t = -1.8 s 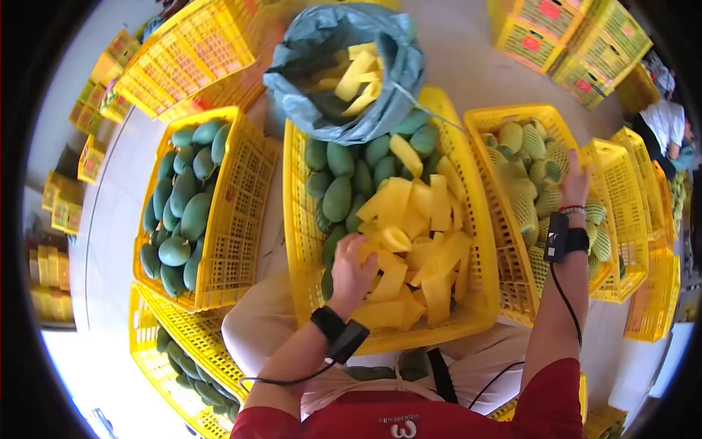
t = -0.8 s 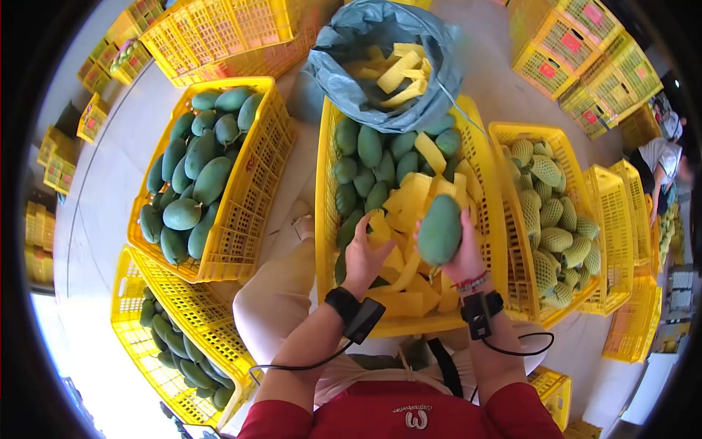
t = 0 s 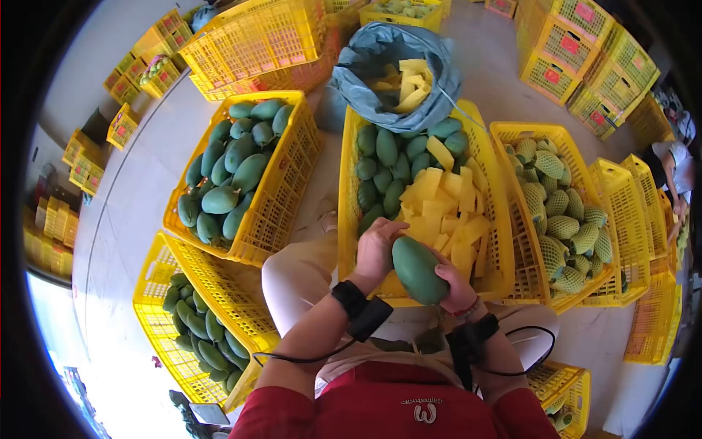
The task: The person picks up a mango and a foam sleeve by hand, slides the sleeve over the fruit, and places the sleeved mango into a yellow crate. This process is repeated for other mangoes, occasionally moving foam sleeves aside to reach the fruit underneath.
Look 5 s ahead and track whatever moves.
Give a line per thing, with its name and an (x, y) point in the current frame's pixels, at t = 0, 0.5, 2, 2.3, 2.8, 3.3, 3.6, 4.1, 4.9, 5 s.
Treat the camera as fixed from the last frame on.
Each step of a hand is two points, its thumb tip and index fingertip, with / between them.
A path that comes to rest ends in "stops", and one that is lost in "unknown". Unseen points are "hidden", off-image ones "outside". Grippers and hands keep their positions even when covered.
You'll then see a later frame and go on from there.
green mango: (419, 270) (440, 252) (550, 172) hidden hidden hidden hidden hidden hidden hidden
yellow foam net sleeve: (411, 233) (416, 219) (551, 170) hidden hidden hidden hidden hidden hidden hidden
green mango: (386, 146) (386, 146) (386, 146) (386, 146) (388, 147) (437, 214) (442, 212) (438, 252) (449, 227) (444, 219)
yellow foam net sleeve: hidden hidden hidden hidden (410, 211) (415, 209) (417, 184) (404, 224) (437, 206) (439, 201)
left hand: (400, 236)/(402, 226) (413, 256)/(409, 250) (420, 222)/(404, 197) (430, 211)/(421, 199) (426, 222)/(424, 221) (417, 216)/(413, 208) (408, 198)/(419, 200) (396, 220)/(400, 218) (430, 252)/(423, 239) (440, 251)/(424, 216)
right hand: (441, 265)/(419, 246) (434, 257)/(446, 234) (552, 171)/(547, 171) (475, 146)/(475, 141) (394, 143)/(390, 145) (444, 220)/(446, 199) (437, 231)/(454, 198) (458, 249)/(431, 238) (442, 235)/(462, 216) (452, 233)/(463, 212)

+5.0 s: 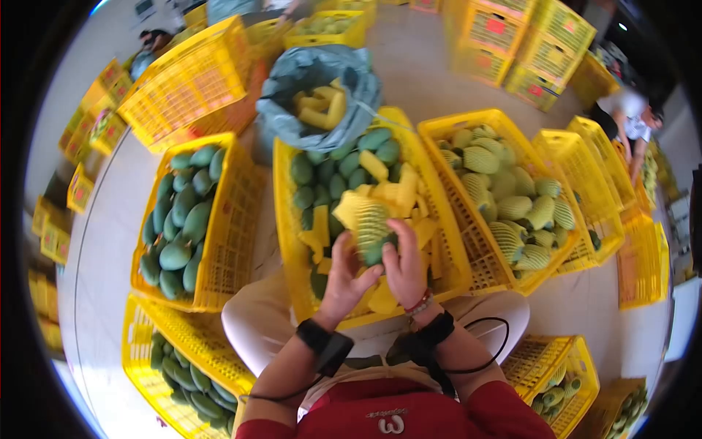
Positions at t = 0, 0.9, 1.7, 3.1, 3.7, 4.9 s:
green mango: (374, 236) (465, 150) hidden hidden hidden hidden
yellow foam net sleeve: (364, 219) (464, 147) hidden hidden hidden hidden
green mango: (302, 168) (302, 168) (299, 164) (377, 282) (370, 297) (405, 221)
yellow foam net sleeve: hidden hidden hidden (344, 257) (343, 250) (398, 225)
left hand: (377, 267)/(354, 237) (374, 234)/(362, 212) (361, 236)/(355, 226) (339, 263)/(339, 252) (342, 272)/(342, 264) (368, 251)/(359, 232)
right hand: (384, 248)/(390, 225) (472, 142)/(469, 145) (292, 172)/(313, 165) (394, 273)/(369, 262) (373, 303)/(369, 265) (391, 290)/(397, 276)

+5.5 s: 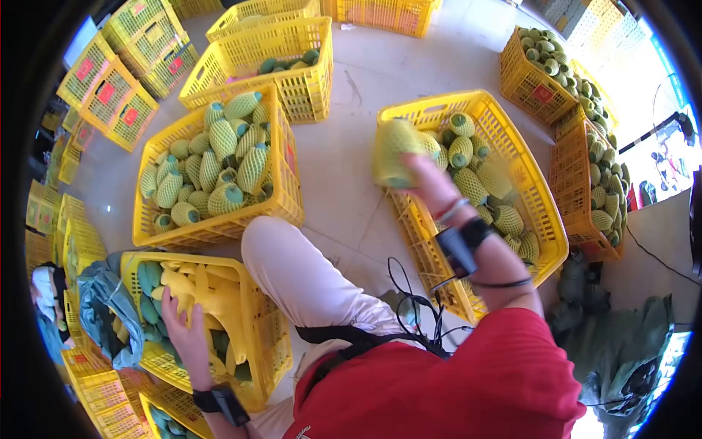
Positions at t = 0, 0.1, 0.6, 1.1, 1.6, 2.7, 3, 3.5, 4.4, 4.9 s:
green mango: (397, 155) (472, 176) (456, 201) hidden hidden hidden hidden hidden hidden hidden
yellow foam net sleeve: (397, 151) (472, 176) (456, 203) hidden hidden hidden hidden hidden hidden hidden
green mango: hidden hidden hidden hidden (155, 352) (175, 360) (133, 345) (160, 402) (169, 399) (164, 396)
yellow foam net sleeve: hidden hidden hidden hidden (210, 365) (218, 354) (193, 375) (180, 399) (174, 420) (178, 413)
left hand: (194, 309)/(167, 289) (186, 332)/(170, 319) (205, 353)/(199, 345) (210, 355)/(209, 354) (211, 373)/(205, 369) (222, 366)/(217, 360) (200, 382)/(196, 382) (185, 407)/(184, 408) (192, 427)/(174, 421) (188, 421)/(178, 415)
right hand: (401, 164)/(398, 153) (469, 178)/(480, 161) (456, 219)/(470, 186) (424, 111)/(423, 100) (169, 352)/(157, 350) (176, 360)/(167, 349) (135, 350)/(128, 339) (176, 405)/(145, 400) (189, 398)/(158, 399) (182, 402)/(150, 386)

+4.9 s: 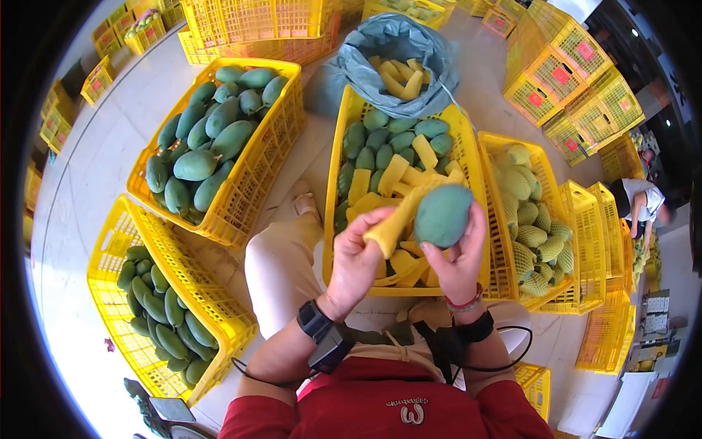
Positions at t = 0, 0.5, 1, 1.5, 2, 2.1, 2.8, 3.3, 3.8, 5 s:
green mango: (443, 216) (442, 235) (414, 271) (434, 233) (446, 221) (450, 213) (512, 219) (467, 226) (437, 222) (495, 210)
yellow foam net sleeve: (401, 217) (385, 215) (381, 218) (423, 213) (447, 214) (448, 216) (511, 219) (464, 233) (437, 220) (494, 211)
left hand: (389, 232)/(392, 210) (365, 224)/(371, 211) (392, 246)/(400, 237) (418, 261)/(406, 239) (446, 256)/(421, 214) (447, 246)/(421, 209) (452, 243)/(454, 208) (457, 252)/(452, 207) (432, 247)/(429, 195) (414, 233)/(405, 210)
right hand: (429, 241)/(464, 202) (464, 223)/(419, 220) (416, 273)/(413, 233) (431, 242)/(448, 223) (461, 242)/(463, 237) (457, 254)/(457, 248) (490, 230)/(531, 211) (471, 252)/(474, 210) (452, 242)/(444, 196) (495, 228)/(494, 212)

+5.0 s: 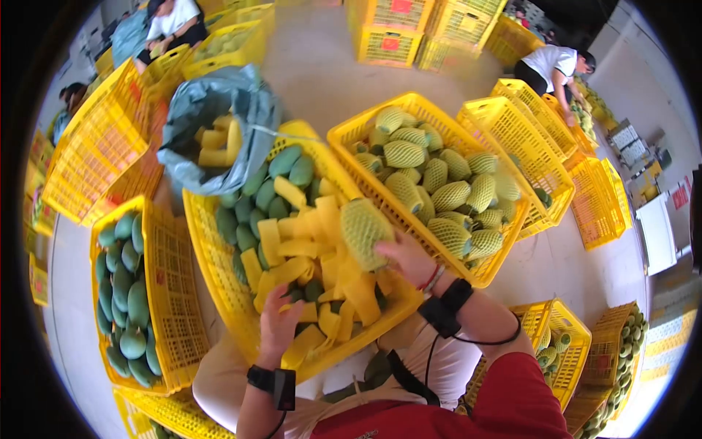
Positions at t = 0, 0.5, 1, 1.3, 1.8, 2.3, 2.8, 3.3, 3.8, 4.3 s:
green mango: (366, 234) (457, 144) hidden hidden hidden hidden hidden hidden hidden hidden
yellow foam net sleeve: (366, 234) (457, 144) hidden hidden hidden hidden hidden hidden hidden hidden
green mango: (228, 196) (228, 196) (228, 196) (228, 196) (222, 198) (298, 258) (315, 335) (313, 301) (302, 310) (374, 202)
yellow foam net sleeve: hidden hidden (301, 310) (296, 319) (286, 309) (278, 296) (263, 310) (290, 293) (293, 285) (374, 204)
left hand: (302, 309)/(284, 288) (300, 318)/(289, 301) (298, 320)/(288, 304) (287, 313)/(276, 301) (277, 306)/(274, 302) (259, 303)/(266, 296) (279, 323)/(277, 312) (311, 337)/(304, 336) (320, 337)/(282, 300) (372, 268)/(343, 222)
right hand: (376, 256)/(371, 231) (450, 154)/(465, 134) (265, 245)/(256, 231) (232, 214)/(241, 199) (222, 199)/(232, 182) (300, 240)/(281, 245) (320, 335)/(303, 314) (310, 315)/(319, 289) (313, 293)/(304, 288) (380, 212)/(378, 186)

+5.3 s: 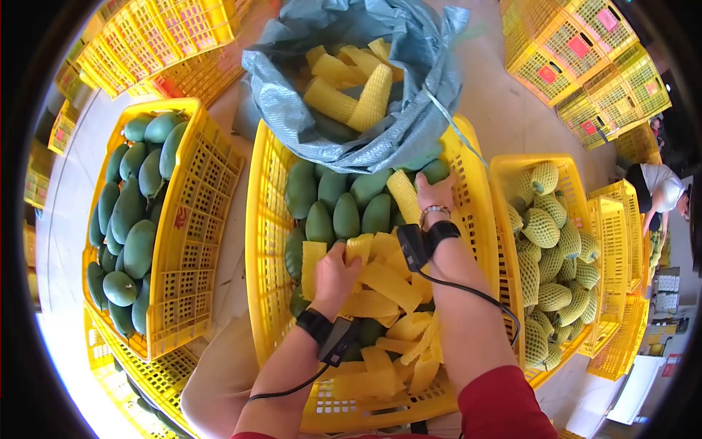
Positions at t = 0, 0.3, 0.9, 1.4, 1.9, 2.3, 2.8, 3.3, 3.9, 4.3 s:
green mango: (434, 171) (444, 201) (429, 416) outside (414, 424) (412, 436) (426, 436) (526, 360) hidden hidden
yellow foam net sleeve: (358, 250) (331, 252) (357, 363) (353, 421) (394, 406) (429, 414) (436, 431) (528, 359) hidden hidden
left hand: (359, 259)/(347, 254) (337, 257)/(326, 250) (328, 366)/(334, 353) outside/(375, 435) (386, 433)/(378, 424) outside/(387, 412) outside/(405, 401) (499, 398)/(500, 352) (377, 268)/(365, 239) (395, 292)/(389, 261)
right hand: (419, 176)/(452, 172) (449, 205)/(459, 189) (473, 408)/(419, 405) outside/(405, 434) (402, 429)/(435, 420) (451, 424)/(450, 423) outside (535, 378)/(543, 345) (538, 195)/(546, 178) (410, 152)/(419, 158)

